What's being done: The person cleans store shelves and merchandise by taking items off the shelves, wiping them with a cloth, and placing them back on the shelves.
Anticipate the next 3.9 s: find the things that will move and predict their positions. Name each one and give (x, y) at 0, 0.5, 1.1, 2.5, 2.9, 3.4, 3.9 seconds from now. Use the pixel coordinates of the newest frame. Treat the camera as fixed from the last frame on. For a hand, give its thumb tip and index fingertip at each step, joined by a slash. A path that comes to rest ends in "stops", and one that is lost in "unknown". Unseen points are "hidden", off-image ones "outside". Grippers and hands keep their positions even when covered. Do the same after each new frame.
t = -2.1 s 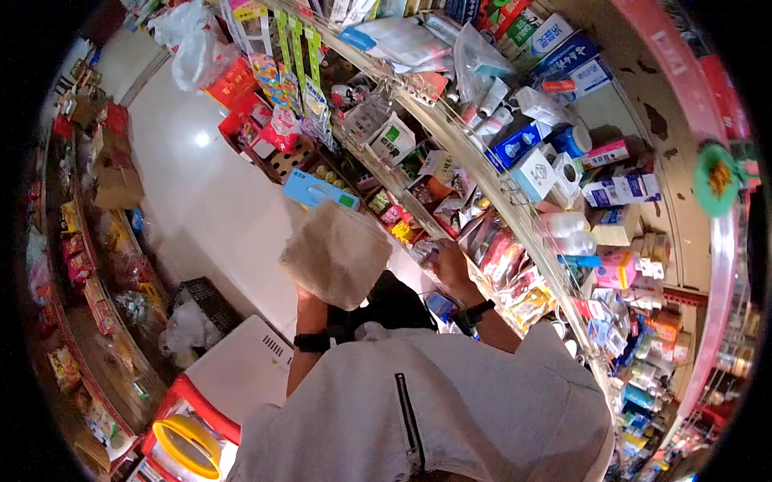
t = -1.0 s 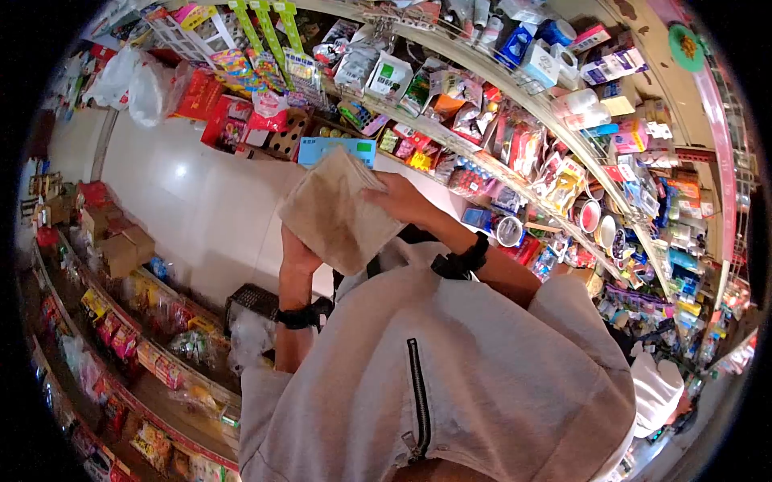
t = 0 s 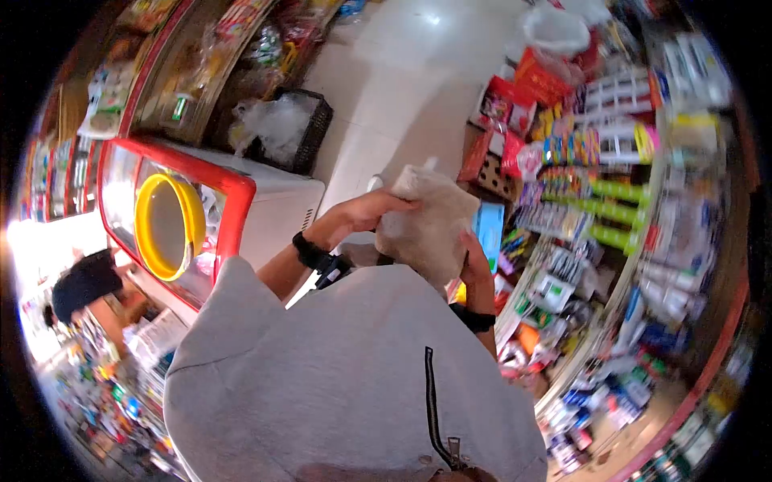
folded off-white cloth: (427, 224) (383, 99) outside outside outside outside outside
left hand: (420, 206)/(429, 202) (353, 80)/(368, 82) (344, 3)/(349, 4) (353, 0)/(356, 4) (369, 21)/(373, 25) (360, 14)/(352, 14) outside
right hand: (461, 229)/(451, 220) (404, 94)/(406, 96) outside outside outside outside outside

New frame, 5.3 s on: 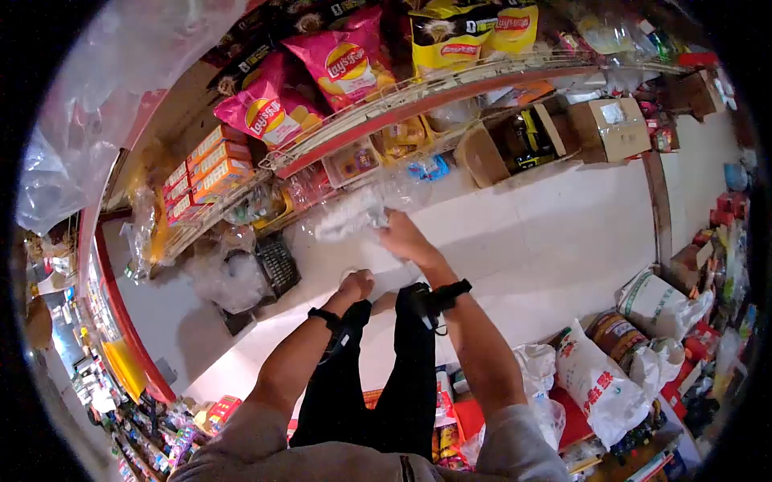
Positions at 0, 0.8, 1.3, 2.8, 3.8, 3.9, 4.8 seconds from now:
folded off-white cloth: (351, 217) (328, 159) (354, 260) outside hidden hidden hidden
left hand: (374, 280)/(374, 278) (222, 118)/(221, 106) (224, 108)/(228, 103) unknown
right hand: (372, 225)/(375, 214) (326, 176)/(340, 154) (358, 257)/(359, 255) outside/(678, 455) unknown

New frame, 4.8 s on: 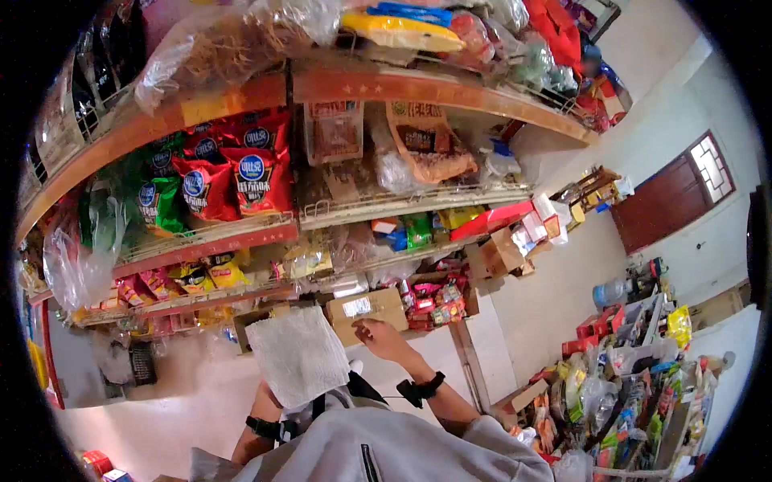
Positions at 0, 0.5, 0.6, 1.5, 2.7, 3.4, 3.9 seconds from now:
white and yellow noodle package: (401, 33) (401, 33) (401, 33) outside outside (513, 202) (371, 324)
right hand: (365, 335)/(358, 326) (417, 147)/(432, 102) (400, 83)/(404, 29) outside outside (623, 200)/(641, 192) (408, 389)/(401, 349)

